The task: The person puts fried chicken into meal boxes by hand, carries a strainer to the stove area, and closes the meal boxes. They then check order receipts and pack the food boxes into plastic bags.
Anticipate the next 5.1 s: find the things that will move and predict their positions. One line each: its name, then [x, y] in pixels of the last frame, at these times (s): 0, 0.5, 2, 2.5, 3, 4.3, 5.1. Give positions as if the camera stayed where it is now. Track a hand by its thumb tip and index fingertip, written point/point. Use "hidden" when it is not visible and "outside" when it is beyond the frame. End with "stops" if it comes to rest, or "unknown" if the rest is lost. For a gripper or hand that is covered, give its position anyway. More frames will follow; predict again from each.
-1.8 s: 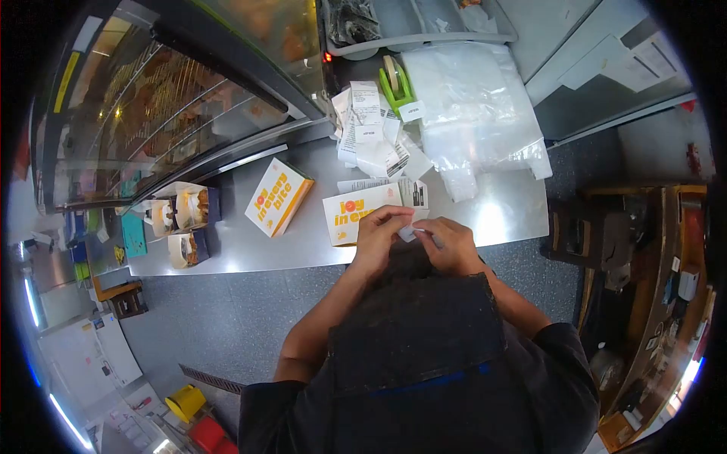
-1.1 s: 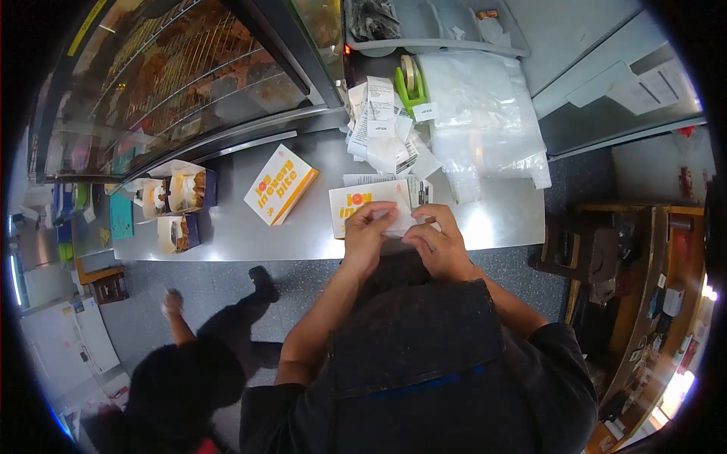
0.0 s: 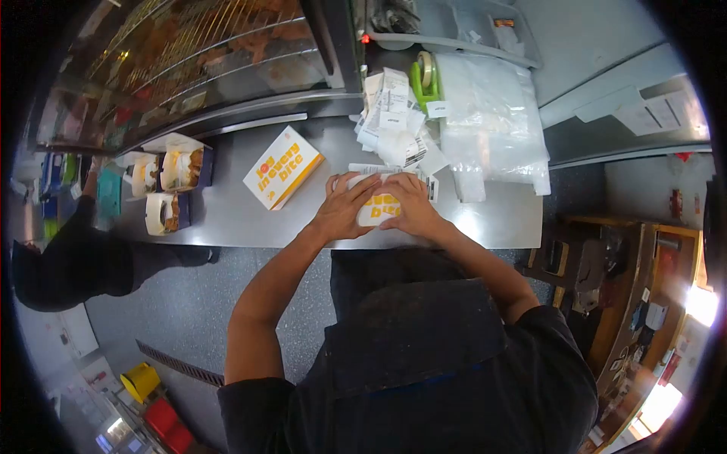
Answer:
left hand: [371, 226]/[379, 183] [366, 198]/[373, 179] [373, 154]/[377, 115] [374, 154]/[377, 115] [374, 153]/[377, 115] [375, 134]/[368, 127] [386, 123]/[376, 114]
right hand: [384, 224]/[382, 197] [427, 102]/[435, 98] [396, 122]/[404, 114] [399, 121]/[404, 112] [400, 119]/[403, 114] [396, 135]/[406, 118] [399, 85]/[405, 72]

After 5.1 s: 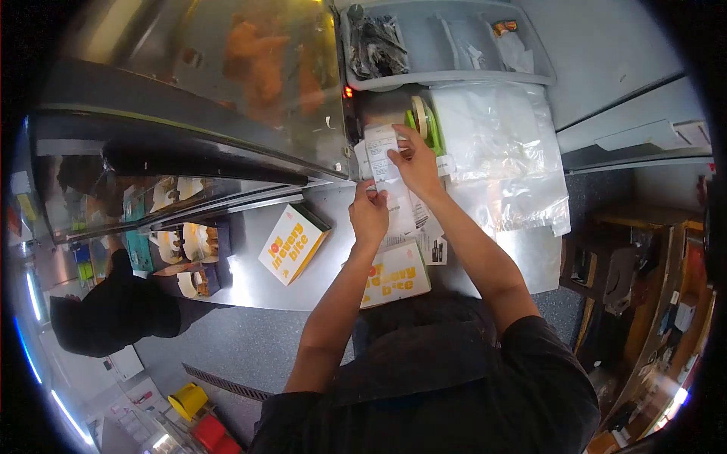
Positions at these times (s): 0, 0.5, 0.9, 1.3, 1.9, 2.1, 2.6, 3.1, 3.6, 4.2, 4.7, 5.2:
white and yellow meal box: [393, 277] [393, 277] [393, 277] [393, 277] [393, 277] [393, 277] [393, 277] [393, 277] [393, 277] [393, 277] [393, 277] [440, 227]
white and yellow meal box: [293, 243] [293, 243] [293, 243] [293, 243] [293, 243] [293, 243] [293, 243] [293, 243] [295, 240] [290, 270] [328, 280] [395, 262]
small white order label: hidden hidden hidden hidden [381, 145] [386, 145] [398, 146] [452, 201] [357, 277] [290, 288] [306, 305] [395, 312]
bunch of printed paper slips: [386, 173] [388, 182] [386, 180] [386, 180] [392, 190] [389, 198] [384, 189] stops
left hand: [383, 192]/[373, 183] [386, 194]/[374, 183] [385, 196]/[374, 185] [385, 197]/[375, 188] [388, 172]/[387, 160] [398, 114]/[395, 109] [391, 139]/[384, 126] [433, 120]/[431, 108] [302, 269]/[281, 249] [288, 293]/[269, 274] [300, 316]/[287, 286] [376, 309]/[368, 291]
right hand: [390, 152]/[395, 133] [387, 150]/[391, 139] [390, 152]/[394, 140] [390, 150]/[395, 141] [391, 151]/[400, 145] [395, 157]/[400, 152] [401, 163]/[402, 157] [458, 206]/[466, 199] [357, 277]/[360, 265] [295, 292]/[285, 278] [324, 314]/[313, 316] [440, 263]/[441, 249]

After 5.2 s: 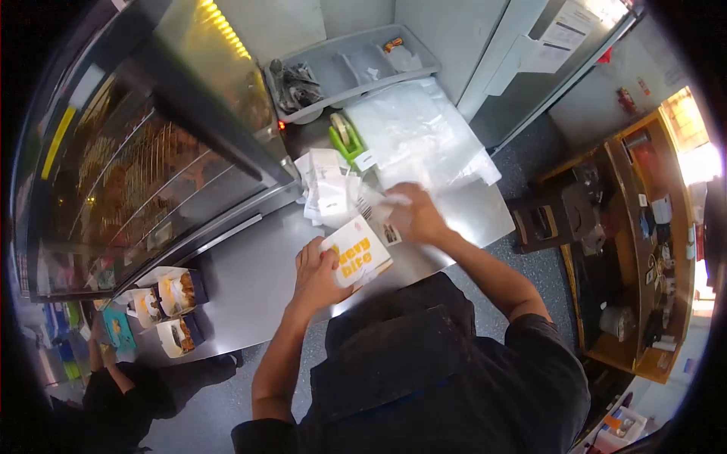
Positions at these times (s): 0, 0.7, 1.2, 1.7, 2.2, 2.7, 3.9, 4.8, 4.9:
white and yellow meal box: [384, 210] [342, 258] [343, 260] [343, 260] [343, 260] [343, 260] [316, 314] [263, 301] [209, 325]
white and yellow meal box: [356, 253] [358, 278] stops
clear plastic bag: hidden [414, 146] [433, 122] [494, 180] [337, 302] [286, 352] [278, 387] [226, 317] [256, 352]
left hand: [348, 285]/[334, 264] [380, 278]/[371, 272] [399, 235]/[389, 223] [434, 160]/[440, 165] [255, 316]/[251, 309] [243, 360]/[233, 363] [244, 384]/[236, 378] [210, 335]/[199, 328] [208, 338]/[196, 317]
right hand: [387, 221]/[383, 208] [400, 147]/[397, 142] [409, 85]/[410, 84] [501, 86]/[489, 95] [342, 256]/[331, 255] [294, 333]/[289, 322] [289, 384]/[257, 358] [275, 345]/[210, 316] [224, 360]/[162, 334]

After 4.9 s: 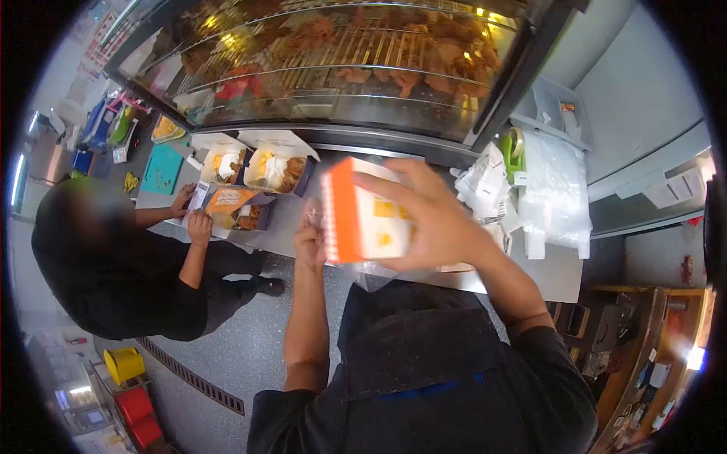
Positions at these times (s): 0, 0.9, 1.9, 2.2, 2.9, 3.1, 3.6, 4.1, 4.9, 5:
white and yellow meal box: [370, 212] [350, 233] [346, 226] [346, 226] hidden hidden hidden hidden hidden hidden
white and yellow meal box: [457, 266] [457, 266] [463, 247] [444, 193] [362, 231] [381, 228] [356, 230] [510, 251] stops
clear plastic bag: [366, 270] [315, 232] [335, 223] [322, 222] [332, 230] [324, 234] [352, 234] [582, 238] [557, 224] [563, 224]
left hand: [322, 226]/[321, 199] [266, 208]/[268, 161] [289, 225]/[295, 192] [295, 242]/[290, 185] [303, 261]/[310, 216] [304, 237]/[309, 182] [308, 197]/[320, 196] [500, 208]/[503, 194] [526, 209]/[524, 200] [533, 203]/[533, 193]
right hand: [388, 254]/[362, 179] [361, 272]/[357, 241] [459, 268]/[445, 222] [433, 229]/[421, 154] [344, 256]/[321, 208] [339, 254]/[330, 215] [408, 270]/[439, 259] [624, 277]/[621, 263] [583, 108]/[580, 108] [598, 108]/[594, 107]

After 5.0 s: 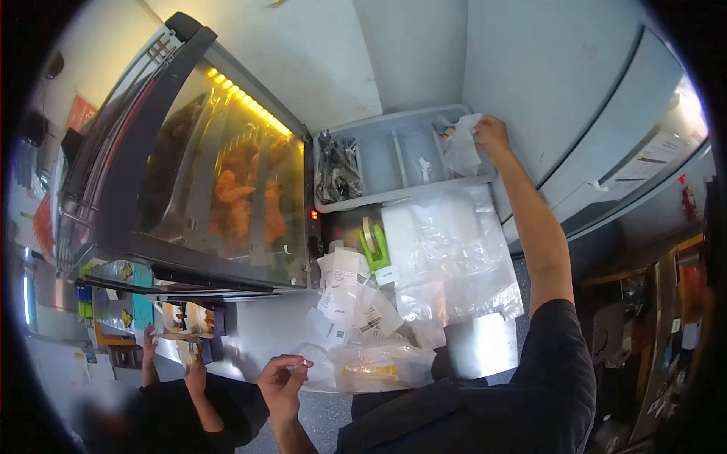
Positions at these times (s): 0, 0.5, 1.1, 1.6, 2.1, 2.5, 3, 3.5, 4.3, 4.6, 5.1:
clear plastic bag: [369, 368] [373, 362] [372, 354] [391, 363] [369, 360] hidden hidden hidden hidden hidden [362, 355]
thin translucent plastic packet: [463, 144] [369, 264] hidden hidden hidden hidden hidden hidden hidden hidden hidden
left hand: [303, 368]/[298, 360] [292, 388]/[286, 374] [288, 410]/[285, 404] [286, 417]/[284, 416] outside outside [490, 400]/[485, 394] [612, 360]/[610, 360] [614, 388]/[611, 388] [646, 379]/[643, 378] unknown
right hand: [475, 120]/[471, 121] [381, 269]/[370, 255] [330, 387]/[330, 381] [383, 439]/[395, 437] [472, 442]/[472, 440] outside outside [627, 431]/[628, 429] unknown

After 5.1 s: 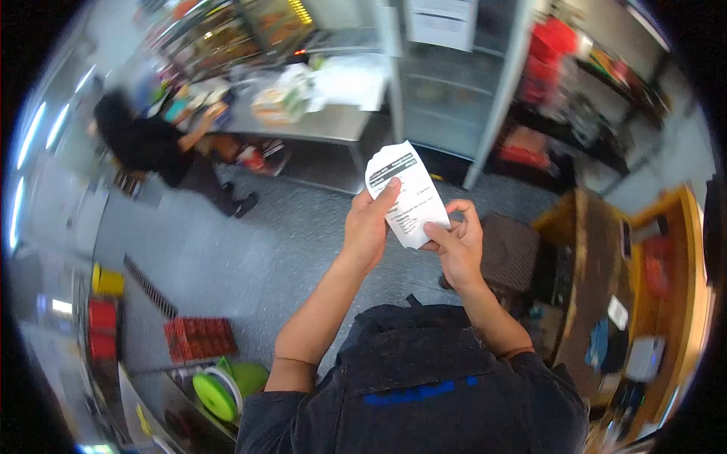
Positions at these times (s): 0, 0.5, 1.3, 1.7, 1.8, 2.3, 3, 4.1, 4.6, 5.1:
white and yellow meal box: [278, 104] [278, 104] [278, 104] [278, 104] [278, 104] [264, 95] [273, 106] hidden hidden hidden
printed order receipt: [407, 194] [326, 181] [263, 91] [263, 91] [262, 95] [259, 74] hidden hidden hidden hidden
left hand: [400, 185]/[413, 180] [317, 173]/[318, 169] [237, 83]/[228, 81] [259, 93]/[260, 88] [253, 101]/[254, 100] [238, 79]/[238, 78] [234, 79]/[234, 76] [299, 87]/[308, 81] [346, 101]/[359, 96] [348, 84]/[360, 80]
right hand: [435, 226]/[449, 212] [333, 185]/[333, 183] [267, 88]/[271, 89] [273, 87]/[276, 91] [276, 90]/[279, 94] [259, 76]/[265, 77] [242, 106]/[244, 107] [281, 84]/[288, 80] [314, 73]/[317, 73] [318, 105]/[335, 90]

